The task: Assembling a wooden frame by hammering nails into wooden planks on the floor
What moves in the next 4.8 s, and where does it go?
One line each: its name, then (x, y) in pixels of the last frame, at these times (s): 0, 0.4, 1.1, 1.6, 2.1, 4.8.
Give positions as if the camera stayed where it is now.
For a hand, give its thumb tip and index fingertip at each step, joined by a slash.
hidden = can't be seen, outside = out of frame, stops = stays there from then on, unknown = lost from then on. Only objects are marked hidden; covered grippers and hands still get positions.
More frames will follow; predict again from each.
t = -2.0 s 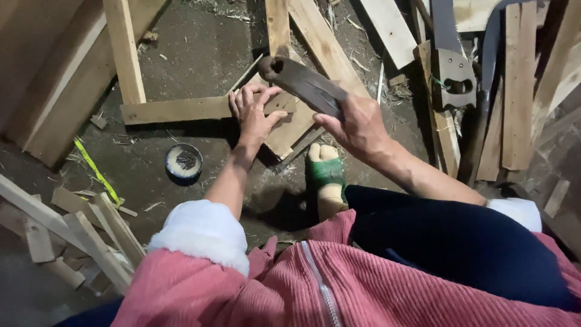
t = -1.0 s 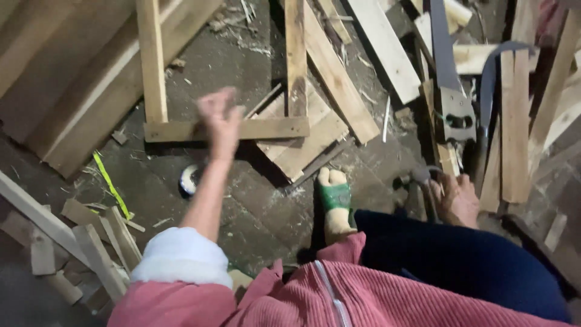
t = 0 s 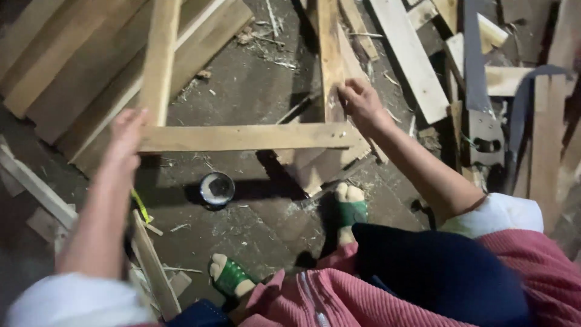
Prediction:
U-shaped wooden frame: (245, 137) (164, 89) outside outside outside (6, 64)
left hand: (143, 112)/(141, 113) outside/(14, 113) outside outside outside outside
right hand: (337, 87)/(338, 87) (360, 60)/(336, 58) (270, 11)/outside outside outside outside

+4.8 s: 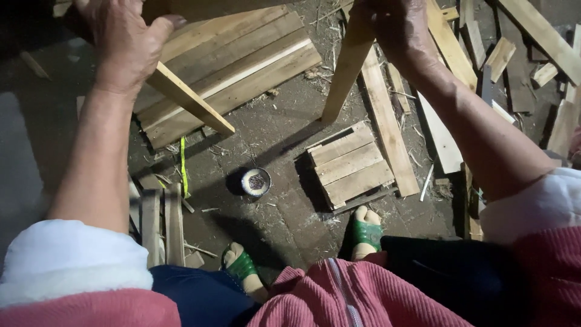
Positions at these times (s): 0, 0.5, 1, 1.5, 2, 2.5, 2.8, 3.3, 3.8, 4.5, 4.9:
U-shaped wooden frame: (236, 5) (233, 7) (125, 58) (171, 7) (163, 19) (161, 16) (134, 75) (145, 88) (191, 40) (242, 194) (245, 206)
right hand: (366, 3)/(356, 1) (365, 11)/(355, 8) (353, 19)/(357, 19) (335, 64)/(353, 38) (348, 70)/(355, 52) (341, 72)/(352, 55) (343, 70)/(357, 53) (346, 75)/(352, 62) (355, 78)/(359, 68) (389, 211)/(351, 189) (353, 215)/(335, 209)

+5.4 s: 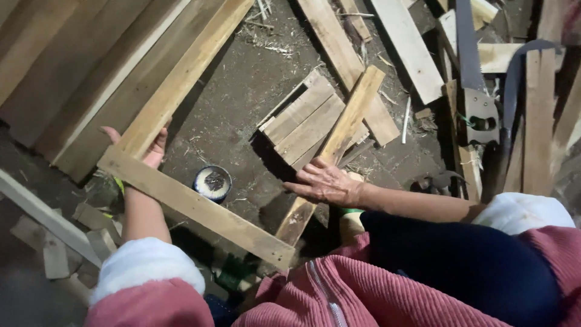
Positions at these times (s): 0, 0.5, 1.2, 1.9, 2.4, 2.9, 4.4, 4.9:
U-shaped wooden frame: (196, 207) (188, 196) (173, 196) (165, 185) stops
tan plank with a split end: (539, 123) (539, 123) (539, 123) (539, 123) (539, 123) (535, 127) (266, 86) (268, 89)
left hand: (105, 128)/(144, 118) (112, 147)/(117, 144) (110, 144)/(101, 140) (365, 199)/(362, 196) unknown
right hand: (301, 191)/(286, 183) (289, 202)/(263, 191) (289, 190)/(270, 183) (403, 159)/(402, 158) (471, 183)/(483, 174) (514, 184)/(547, 176) (337, 110)/(333, 108) (327, 126)/(328, 134)

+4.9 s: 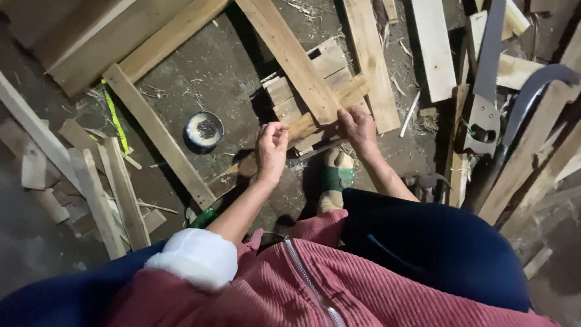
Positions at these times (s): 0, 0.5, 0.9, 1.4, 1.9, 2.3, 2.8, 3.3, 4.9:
tan plank with a split end: (289, 56) (276, 67) (268, 69) (272, 75) (270, 74) (268, 73) (275, 73) (261, 59) (435, 63)
left hand: (288, 133)/(288, 129) (285, 133)/(285, 126) (290, 136)/(288, 121) (292, 140)/(289, 119) (296, 143)/(291, 117) (296, 144)/(291, 117) (294, 140)/(292, 120) (287, 153)/(278, 122) unknown
right hand: (340, 110)/(339, 118) (330, 120)/(327, 127) (322, 126)/(320, 134) (316, 125)/(318, 133) (315, 128)/(315, 134) (313, 127)/(314, 134) (332, 137)/(330, 143) (288, 128)/(293, 86) (385, 104)/(385, 87)

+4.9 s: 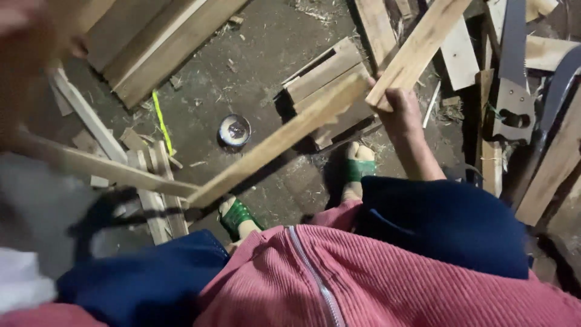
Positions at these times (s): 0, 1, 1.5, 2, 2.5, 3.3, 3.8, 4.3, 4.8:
U-shaped wooden frame: hidden (184, 164) (170, 131) stops
tan plank with a split end: (419, 50) (281, 52) (266, 57) (266, 67) (256, 64) (256, 51) stops
reddish plank with a pale edge: (488, 136) (488, 136) (488, 136) (488, 136) (488, 136) (467, 128) (484, 133) (436, 130) (433, 103)
right hand: (378, 95)/(377, 79) (319, 114)/(329, 84) (306, 118)/(309, 90) (324, 129)/(329, 121) (348, 119)/(352, 107) (458, 185)/(488, 169) (486, 182)/(494, 176) (442, 195)/(455, 174) (424, 160)/(415, 160)

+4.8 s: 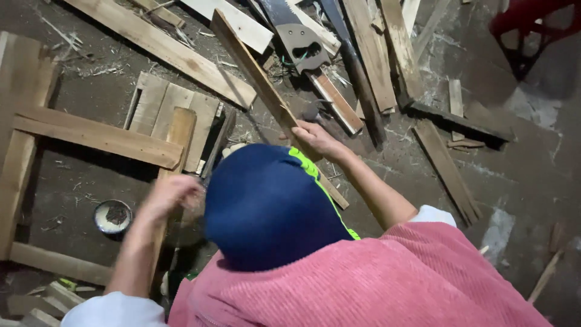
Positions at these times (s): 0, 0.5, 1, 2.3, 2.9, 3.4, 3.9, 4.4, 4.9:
tan plank with a split end: (98, 136) (98, 136) (98, 136) (98, 136) (98, 136) (98, 136) (110, 143) (102, 153) (36, 195)
pale yellowish plank: outside outside outside outside outside (125, 100) (85, 131) (75, 142) (76, 146)
left hand: (190, 185)/(193, 189) (223, 207)/(225, 212) (220, 204)/(225, 215) (216, 211)/(217, 207) (215, 205)/(216, 200) (148, 170)/(157, 166) (151, 161)/(147, 161) (125, 167)/(120, 167) (88, 203)/(81, 205)
right hand: (291, 133)/(286, 137) (300, 112)/(302, 111) (356, 63)/(365, 58) (396, 9)/(403, 8) outside (200, 142)/(195, 136) (172, 161)/(173, 158) (152, 160)/(157, 161) (161, 169)/(165, 168)

